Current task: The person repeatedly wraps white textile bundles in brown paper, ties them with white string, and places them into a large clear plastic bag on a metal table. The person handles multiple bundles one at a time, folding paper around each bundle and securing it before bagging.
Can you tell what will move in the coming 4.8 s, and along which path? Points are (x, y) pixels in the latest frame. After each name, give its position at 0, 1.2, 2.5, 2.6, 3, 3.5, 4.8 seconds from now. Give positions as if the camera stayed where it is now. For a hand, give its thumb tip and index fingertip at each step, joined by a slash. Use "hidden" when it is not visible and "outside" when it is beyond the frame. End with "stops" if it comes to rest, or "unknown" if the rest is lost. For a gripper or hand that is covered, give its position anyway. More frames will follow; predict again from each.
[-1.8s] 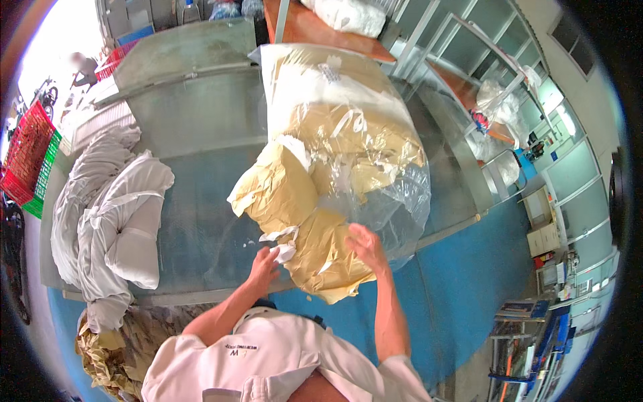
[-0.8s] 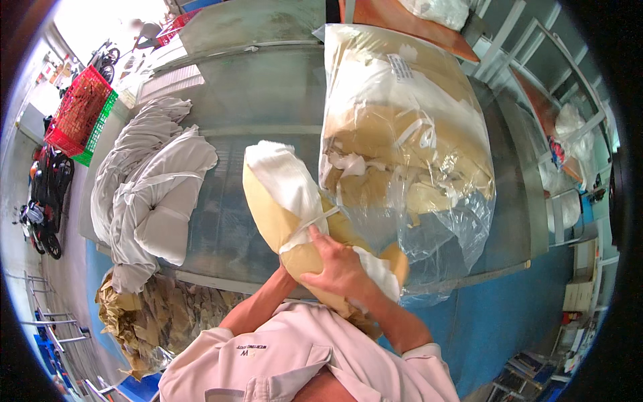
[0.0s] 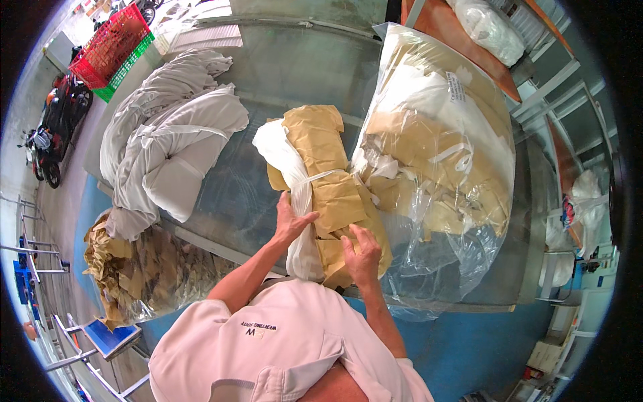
white fabric bundle: (306, 196) (304, 194) (298, 196) (299, 194) (296, 193) (279, 190) (277, 198)
crumpled brown paper sheet: (334, 191) (334, 183) (329, 183) (328, 184) (327, 187) (282, 185) (279, 197)
white cloth tie string: (320, 177) (322, 175) (323, 183) (322, 182) (319, 181) (284, 186) (291, 190)
left hand: (315, 212)/(284, 192) (297, 224)/(279, 203) (315, 217)/(316, 220) (303, 221)/(300, 218) (302, 202)/(280, 190) (263, 183)/(283, 192) (273, 196)/(252, 193)
right hand: (340, 241)/(350, 223) (333, 237)/(347, 205) (342, 238)/(343, 212) (352, 233)/(357, 208) (345, 222)/(353, 208) (282, 236)/(288, 203) (332, 190)/(327, 187)

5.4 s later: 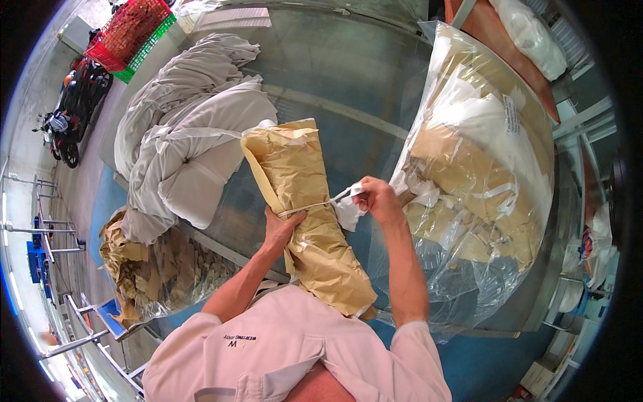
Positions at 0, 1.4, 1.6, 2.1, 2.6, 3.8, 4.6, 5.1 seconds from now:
torn brown paper sheet: hidden hidden hidden hidden hidden (279, 205) (294, 208) (283, 210)
crumpled brown paper sheet: (306, 211) (305, 204) (314, 210) (314, 231) (314, 231) (336, 199) (345, 192) (332, 187)
white cloth tie string: (327, 202) (297, 224) (326, 216) (288, 211) (247, 225) (231, 245) stops
left hand: (304, 212)/(278, 201) (308, 213)/(279, 202) (311, 213)/(276, 202) (304, 216)/(304, 203) (211, 205)/(216, 203) (268, 227)/(262, 222) (277, 232)/(276, 226) (324, 241)/(325, 221)
right hand: (364, 185)/(358, 190) (312, 235)/(311, 233) (355, 220)/(355, 217) (308, 208)/(313, 204) (317, 231)/(325, 210) (382, 216)/(382, 209) (378, 213)/(382, 188) (378, 212)/(383, 185)

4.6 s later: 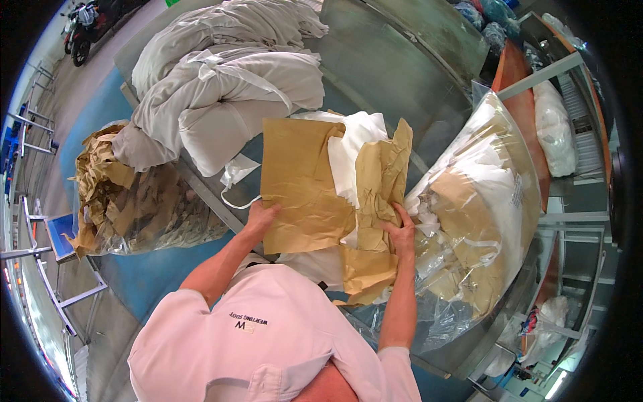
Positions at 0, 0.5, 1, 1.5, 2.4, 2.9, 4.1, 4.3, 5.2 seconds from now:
white fabric bundle: (347, 186) (347, 186) (360, 199) (370, 200) (365, 204) (377, 208) (372, 201) (373, 198) (365, 203)
crumpled brown paper sheet: (380, 196) (374, 188) (386, 189) (414, 178) (414, 178) (414, 178) (407, 191) (415, 193) (397, 204)
left hand: (279, 207)/(278, 201) (329, 232)/(334, 214) (372, 247)/(379, 226) (363, 234)/(367, 226) (354, 244)/(345, 238) (349, 251)/(343, 241) (370, 223)/(342, 217) (380, 221)/(346, 212) (307, 199)/(307, 202)
right hand: (382, 224)/(392, 204) (381, 223)/(395, 202) (388, 241)/(402, 224) (382, 234)/(407, 220) (372, 222)/(379, 219) (409, 221)/(411, 219) (404, 226)/(428, 214) (408, 225)/(424, 218) (379, 237)/(415, 214)

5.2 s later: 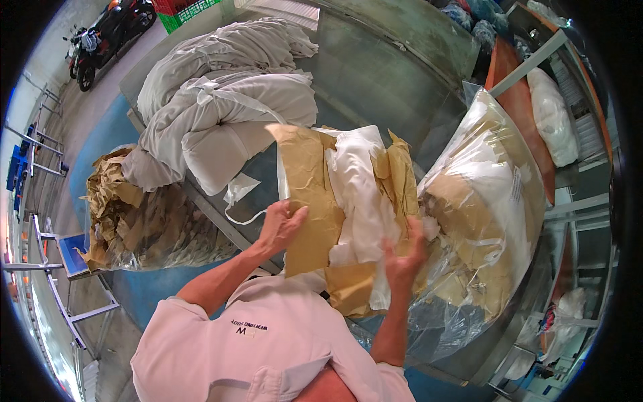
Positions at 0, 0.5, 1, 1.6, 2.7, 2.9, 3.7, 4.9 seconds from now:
white fabric bundle: (360, 211) (360, 211) (360, 211) (333, 211) (314, 249) (312, 244) (305, 222) (306, 208)
torn brown paper sheet: (309, 206) (350, 178) (417, 176) (442, 76) (416, 72) stops
crumpled brown paper sheet: (400, 191) (400, 191) (400, 191) (400, 191) (319, 180) (279, 181) (401, 173) (375, 116)
left hand: (303, 210)/(304, 214) (362, 228)/(357, 226) (287, 200)/(284, 196) (299, 225)/(278, 217) (296, 210)/(307, 209) (282, 214)/(299, 212) (298, 228)/(296, 214) (234, 213)/(233, 221)
right hand: (376, 243)/(410, 218) (339, 249)/(349, 233) (478, 186)/(484, 166) (426, 77)/(442, 59) (347, 251)/(342, 225) (298, 263)/(292, 234) (466, 129)/(450, 107) (377, 206)/(376, 207)

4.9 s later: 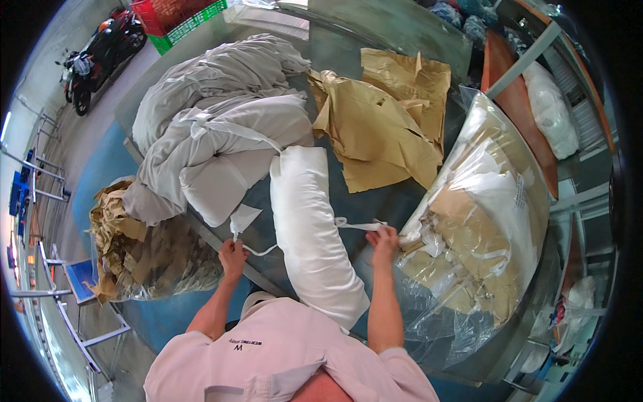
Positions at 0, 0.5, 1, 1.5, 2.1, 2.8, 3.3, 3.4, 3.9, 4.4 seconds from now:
white cloth tie string: (261, 252) (319, 240) (325, 254) (308, 240) (308, 241) (292, 240) (297, 233) (304, 236) (297, 233) (295, 228)
left hand: (239, 241)/(239, 248) (307, 255)/(308, 254) (329, 246)/(322, 261) (308, 230)/(315, 235) (233, 230)/(237, 232) (282, 213)/(288, 220) (303, 224)/(304, 221) (303, 226)/(307, 223) (298, 224)/(299, 226) (282, 217)/(282, 219)
right hand: (381, 225)/(380, 226) (350, 231)/(352, 227) (333, 260)/(330, 260) (315, 236)/(318, 232) (395, 234)/(394, 235) (306, 235)/(304, 237) (296, 246)/(303, 246) (299, 243)/(305, 244) (304, 227)/(308, 224) (311, 233)/(314, 231)

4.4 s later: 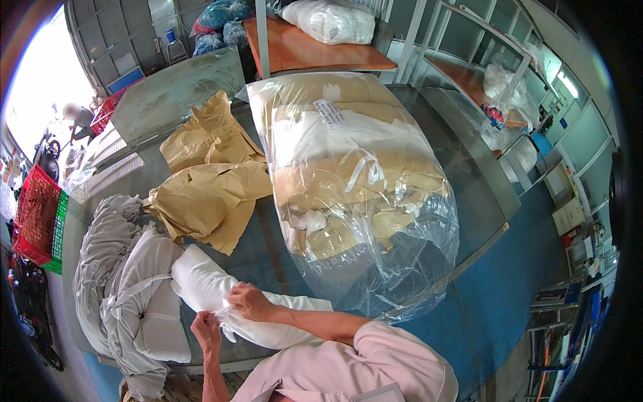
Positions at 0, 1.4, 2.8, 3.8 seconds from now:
white fabric bundle: (236, 307) (484, 143) (458, 187) (458, 187)
left hand: (212, 315)/(214, 316) (486, 102)/(476, 110) (374, 270)/(358, 244) (350, 276)/(349, 273)
right hand: (235, 307)/(234, 303) (503, 216)/(517, 197) (379, 259)/(375, 255) (373, 187)/(363, 164)

